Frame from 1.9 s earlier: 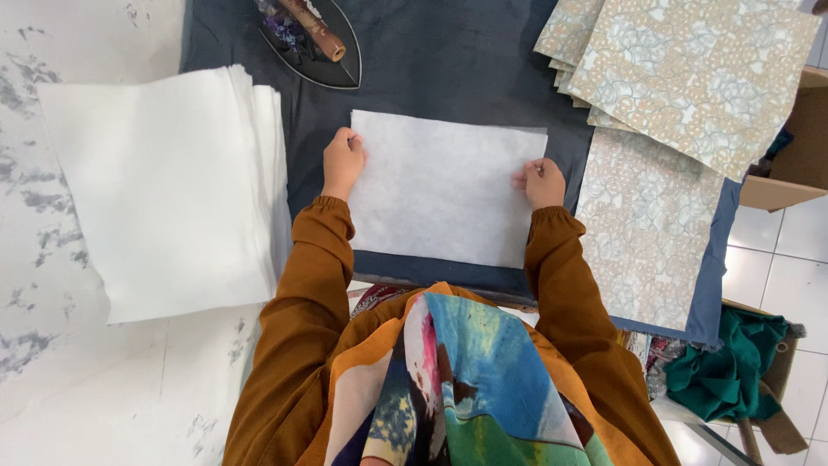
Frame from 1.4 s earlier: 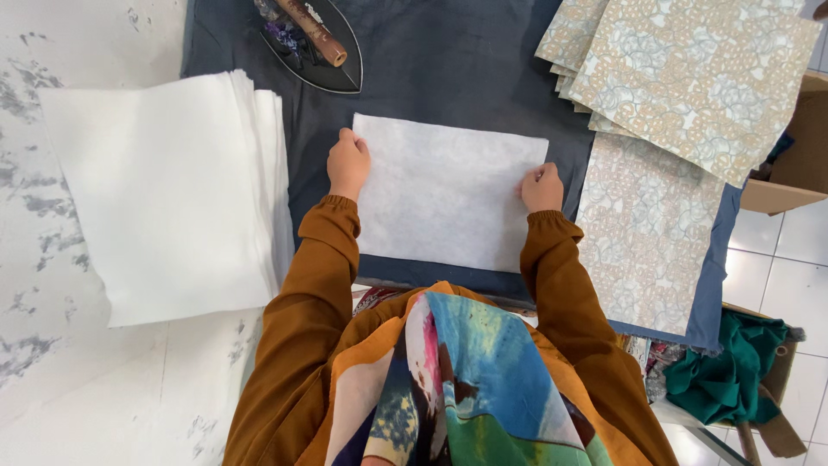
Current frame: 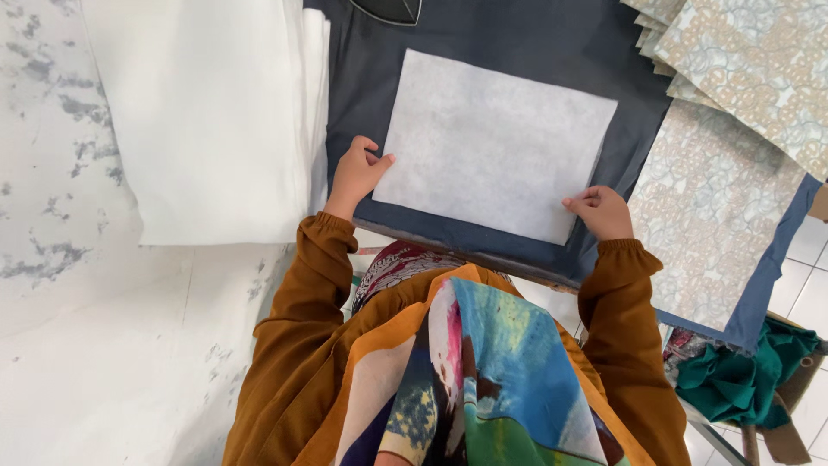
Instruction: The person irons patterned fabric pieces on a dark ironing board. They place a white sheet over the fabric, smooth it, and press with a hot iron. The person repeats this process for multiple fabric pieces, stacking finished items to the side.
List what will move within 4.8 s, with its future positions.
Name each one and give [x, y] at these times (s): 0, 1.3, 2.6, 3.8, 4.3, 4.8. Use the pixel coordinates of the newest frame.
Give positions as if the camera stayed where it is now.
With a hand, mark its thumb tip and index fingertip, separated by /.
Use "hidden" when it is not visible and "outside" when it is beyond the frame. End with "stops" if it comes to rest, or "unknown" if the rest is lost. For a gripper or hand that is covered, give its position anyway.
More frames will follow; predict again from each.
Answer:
beige floral fabric piece: [709, 214] [709, 214] [713, 224] [632, 389] [521, 316] [494, 160]
left hand: [392, 157]/[372, 148] [445, 117]/[429, 73] [424, 167]/[414, 130] [485, 262]/[498, 250] [358, 230]/[356, 212] [403, 73]/[398, 69]
right hand: [566, 200]/[579, 201] [546, 140]/[579, 107] [635, 193]/[658, 202] [623, 310]/[638, 293] [617, 306]/[626, 290] [582, 121]/[592, 139]

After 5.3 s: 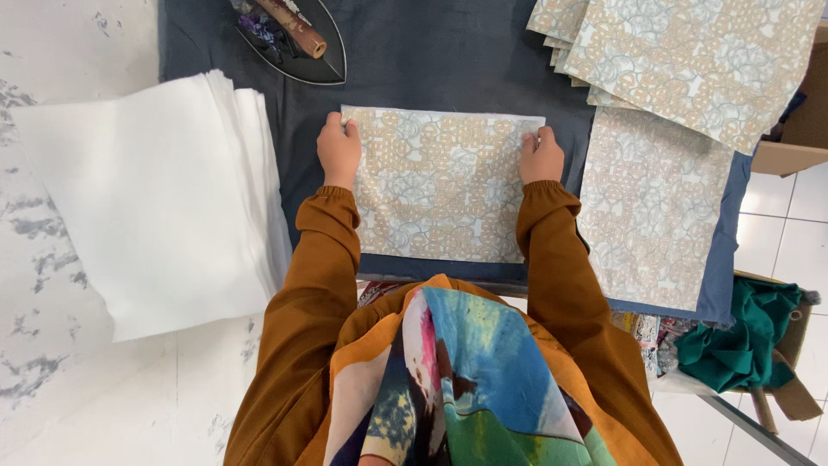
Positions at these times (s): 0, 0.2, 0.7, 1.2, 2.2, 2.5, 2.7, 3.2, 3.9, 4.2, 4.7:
left hand: [351, 122]/[345, 123] [348, 118]/[343, 124] [350, 118]/[343, 122] [352, 123]/[334, 123] [349, 222]/[330, 206] [348, 222]/[331, 210] [345, 221]/[334, 211] [359, 250]/[362, 229] [374, 259]/[373, 240] stops
right hand: [528, 135]/[534, 142] [528, 134]/[537, 141] [533, 134]/[541, 142] [534, 142]/[553, 148] [524, 233]/[543, 226] [526, 233]/[541, 228] [531, 231]/[530, 227] [509, 259]/[510, 246] [505, 262]/[500, 252] stops

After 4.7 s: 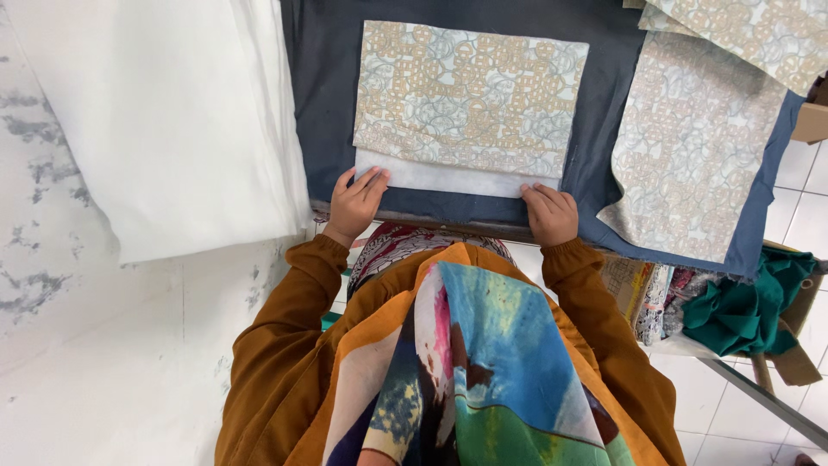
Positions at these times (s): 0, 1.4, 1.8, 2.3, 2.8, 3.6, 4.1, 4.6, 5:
beige floral fabric piece: [466, 106] [462, 112] [460, 117] [458, 120] stops
left hand: [382, 184]/[387, 172] [353, 175]/[359, 173] [353, 178]/[340, 162] [352, 103]/[340, 84] [386, 34]/[390, 36] [384, 54]/[395, 36] [380, 53]/[383, 50] [379, 50]/[377, 53] [379, 45]/[371, 44]
right hand: [528, 196]/[524, 187] [543, 197]/[539, 194] [532, 195]/[557, 188] [568, 119]/[583, 106] [546, 67]/[545, 66] [543, 88]/[538, 84] [555, 81]/[552, 74] [554, 80]/[555, 77] [553, 74]/[559, 72]

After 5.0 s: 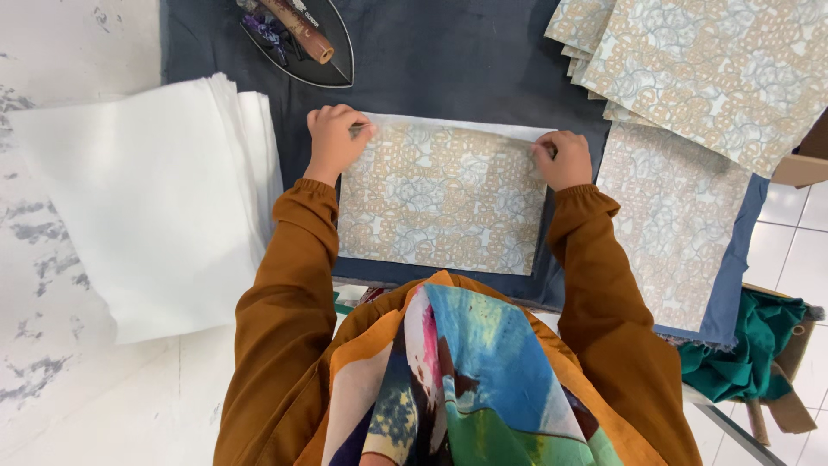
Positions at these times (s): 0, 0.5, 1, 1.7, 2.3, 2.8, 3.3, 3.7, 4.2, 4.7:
black iron with wooden handle: [295, 34] [295, 34] [295, 34] [295, 34] [295, 34] [295, 34] [295, 34] [295, 34] [294, 11] [337, 82]
left hand: [372, 129]/[366, 128] [374, 123]/[367, 120] [368, 114]/[361, 115] [365, 113]/[356, 106] [395, 179]/[381, 143] [395, 196]/[384, 163] [400, 175]/[388, 145] [377, 128]/[365, 88] outside unknown
right hand: [535, 147]/[541, 144] [534, 137]/[542, 139] [540, 132]/[555, 132] [544, 134]/[572, 125] [490, 206]/[511, 164] [487, 215]/[508, 174] [494, 186]/[514, 151] [496, 161]/[521, 121] [495, 165]/[521, 127] [506, 163]/[520, 127]

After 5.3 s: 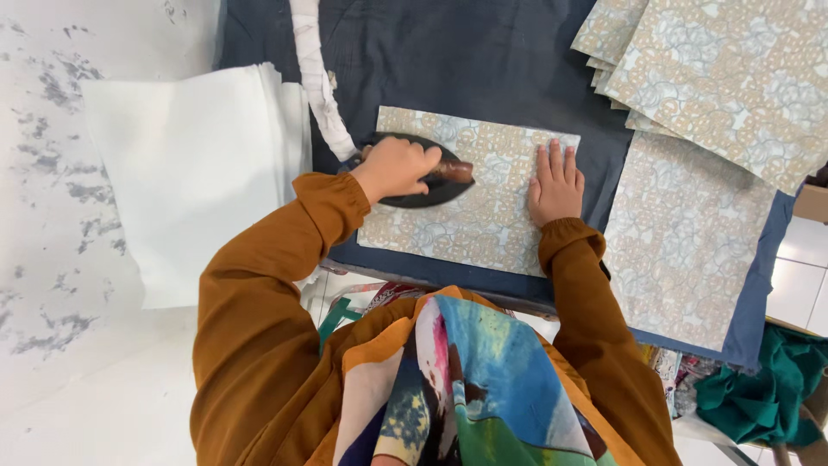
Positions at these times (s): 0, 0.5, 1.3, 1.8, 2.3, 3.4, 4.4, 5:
beige floral fabric piece: [466, 193] [466, 193] [466, 193] [466, 193] [466, 193] [465, 200] [484, 200] [502, 164]
black iron with wooden handle: [411, 172] [408, 136] [414, 215] [488, 114] [457, 256] [321, 39] [469, 209] [466, 171]
left hand: [423, 191]/[421, 159] [416, 153]/[413, 115] [417, 247]/[419, 216] [500, 132]/[502, 97] [460, 285]/[469, 267] [419, 142]/[411, 111] [473, 242]/[509, 212] [492, 198]/[490, 162]
right hand: [535, 178]/[542, 146] [541, 180]/[547, 145] [531, 245]/[527, 229] [525, 274]/[528, 269] [547, 224]/[547, 202] [554, 153]/[571, 152] [517, 280]/[518, 264] [546, 268]/[565, 256]

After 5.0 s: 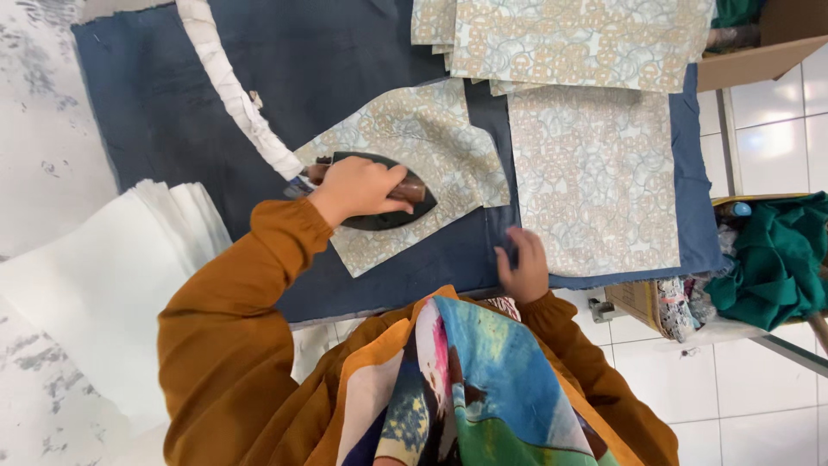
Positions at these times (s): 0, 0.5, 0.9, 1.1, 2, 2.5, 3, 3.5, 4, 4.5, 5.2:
beige floral fabric piece: [404, 171] [411, 164] [402, 177] [389, 196] stops
black iron with wooden handle: [375, 192] [209, 108] [214, 121] [214, 121] [241, 101] [414, 194] [436, 93] [402, 189] [460, 236] [392, 238] [265, 176]
left hand: [406, 207]/[390, 175] [253, 127]/[204, 90] [341, 229]/[316, 214] [326, 228]/[299, 206] [277, 88]/[249, 68] [429, 215]/[457, 171] [448, 98]/[466, 46] [428, 208]/[426, 155] [484, 250]/[491, 234] [418, 270]/[420, 234] [299, 173]/[275, 151]
right hand: [499, 243]/[510, 225] [511, 183]/[523, 180] [502, 193]/[519, 173] [481, 209]/[499, 172] [470, 260]/[463, 245] [475, 265]/[467, 245] [477, 265]/[471, 248] [494, 125]/[477, 120] [469, 99]/[446, 102] [515, 209]/[508, 203] [509, 267]/[503, 257]

